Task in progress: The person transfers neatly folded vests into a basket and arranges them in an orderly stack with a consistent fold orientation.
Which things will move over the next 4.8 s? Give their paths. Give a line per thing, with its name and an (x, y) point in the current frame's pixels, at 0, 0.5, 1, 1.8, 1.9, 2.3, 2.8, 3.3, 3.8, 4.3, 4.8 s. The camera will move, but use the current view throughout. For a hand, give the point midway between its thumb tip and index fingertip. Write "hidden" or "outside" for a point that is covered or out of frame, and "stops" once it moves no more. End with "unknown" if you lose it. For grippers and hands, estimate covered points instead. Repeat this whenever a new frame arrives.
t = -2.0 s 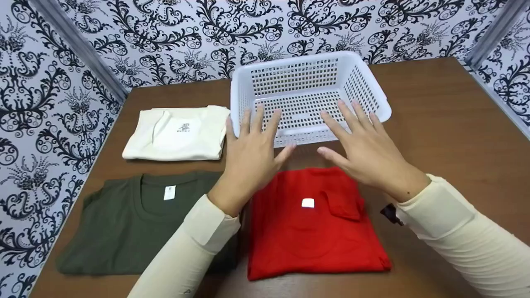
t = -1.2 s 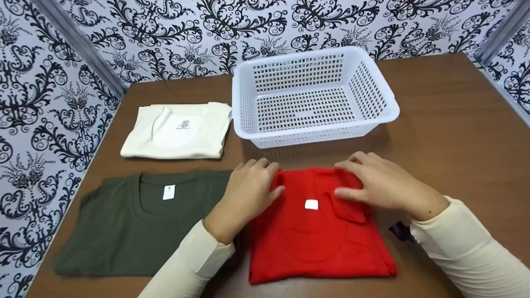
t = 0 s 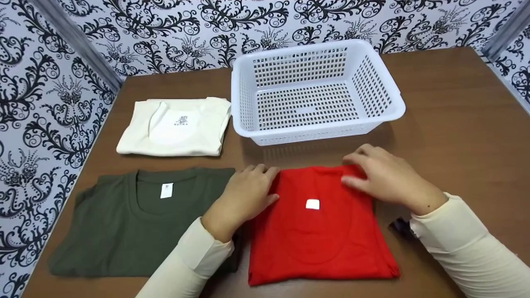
red folded vest: (318, 225) (319, 225) (319, 226) (319, 228) (319, 228) (318, 228) (319, 228) (318, 212) (317, 186) (317, 183) (318, 118)
left hand: (279, 186) (273, 186) (273, 193) (266, 212) (266, 215) (265, 227) (268, 225) (282, 201) (283, 170) (278, 157) (268, 89)
right hand: (346, 173) (345, 182) (350, 188) (364, 214) (359, 216) (356, 226) (347, 221) (349, 204) (347, 181) (347, 166) (350, 94)

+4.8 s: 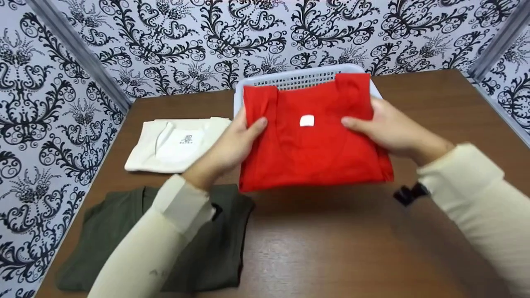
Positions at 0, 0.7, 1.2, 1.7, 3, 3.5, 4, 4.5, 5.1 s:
red folded vest: (313, 137) (315, 115) (318, 136) (323, 154) (320, 124) (313, 144) stops
white plastic basket: (303, 80) (303, 80) (314, 117) (320, 130) stops
left hand: (267, 111) (274, 95) (278, 115) (283, 131) (283, 109) (281, 126) (277, 128) (287, 151) (245, 200)
right hand: (343, 114) (338, 96) (344, 118) (346, 133) (347, 102) (341, 128) (352, 111) (338, 159) (333, 217)

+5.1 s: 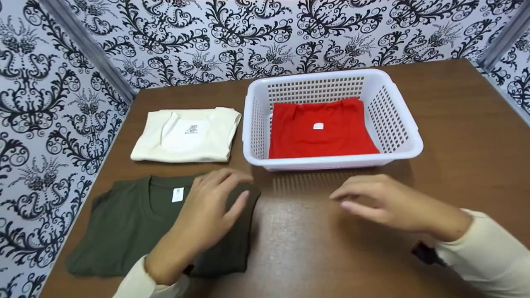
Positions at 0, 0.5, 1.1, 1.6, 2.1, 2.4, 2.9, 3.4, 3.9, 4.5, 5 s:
dark green folded vest: (161, 225) (162, 228) (193, 236) (250, 246) (292, 250) (312, 250) (325, 248) (323, 244) (319, 242) stops
left hand: (251, 189) (215, 226) (238, 237) (288, 247) (332, 246) (353, 250) (352, 247) (295, 215) (268, 205) (250, 213) (251, 216)
right hand: (340, 206) (331, 229) (335, 225) (339, 213) (356, 201) (364, 201) (378, 203) (378, 205) (379, 205) (375, 213) (379, 216)

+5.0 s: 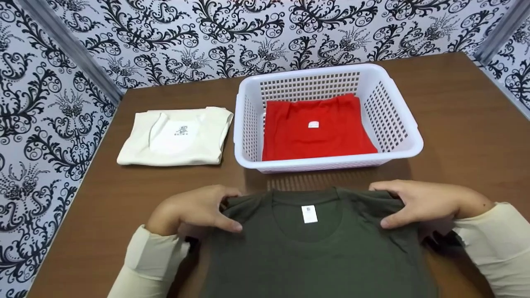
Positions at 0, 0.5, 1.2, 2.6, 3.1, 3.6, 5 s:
dark green folded vest: (316, 248) (316, 249) (315, 237) (316, 238) (314, 240) (317, 248) (319, 123)
left hand: (245, 222) (241, 221) (232, 222) (250, 227) (253, 225) (254, 223) (254, 97)
right hand: (380, 218) (386, 225) (387, 214) (365, 215) (365, 213) (374, 227) (378, 94)

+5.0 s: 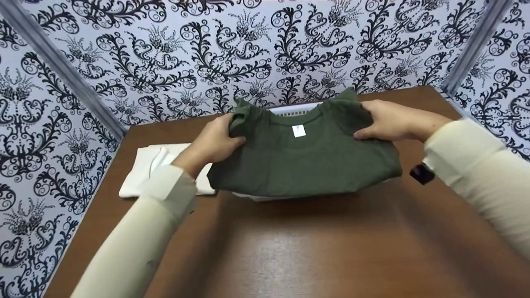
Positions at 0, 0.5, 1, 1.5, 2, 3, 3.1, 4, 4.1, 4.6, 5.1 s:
dark green folded vest: (304, 153) (305, 141) (304, 147) (308, 156) stops
cream folded vest: (157, 164) (157, 164) (157, 164) (157, 164) (157, 164) (157, 164) (157, 164) (157, 164) (171, 167) (173, 171) (175, 198)
left hand: (246, 132) (252, 123) (252, 134) (255, 142) (258, 128) (257, 151) (258, 152) (205, 162) (205, 168) (206, 174) (206, 203)
right hand: (352, 126) (348, 121) (354, 133) (356, 142) (356, 132) (347, 137) (347, 137) (308, 202) (306, 220) (319, 244) (320, 244)

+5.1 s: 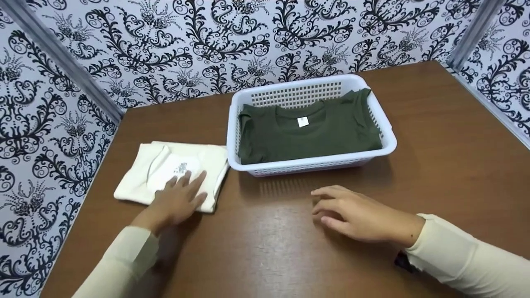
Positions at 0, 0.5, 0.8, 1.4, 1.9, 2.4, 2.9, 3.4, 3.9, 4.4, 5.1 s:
cream folded vest: (174, 176) (184, 198) (199, 217) (260, 240) (289, 240) (292, 239) (291, 237) (292, 238) (291, 240) (289, 249) (298, 253)
left hand: (207, 183) (217, 211) (236, 232) (305, 264) (336, 253) unknown
right hand: (320, 219) (318, 224) (312, 226) (321, 215) (336, 206) (340, 207) (340, 218) (340, 219) (341, 220) (342, 235) (347, 231)

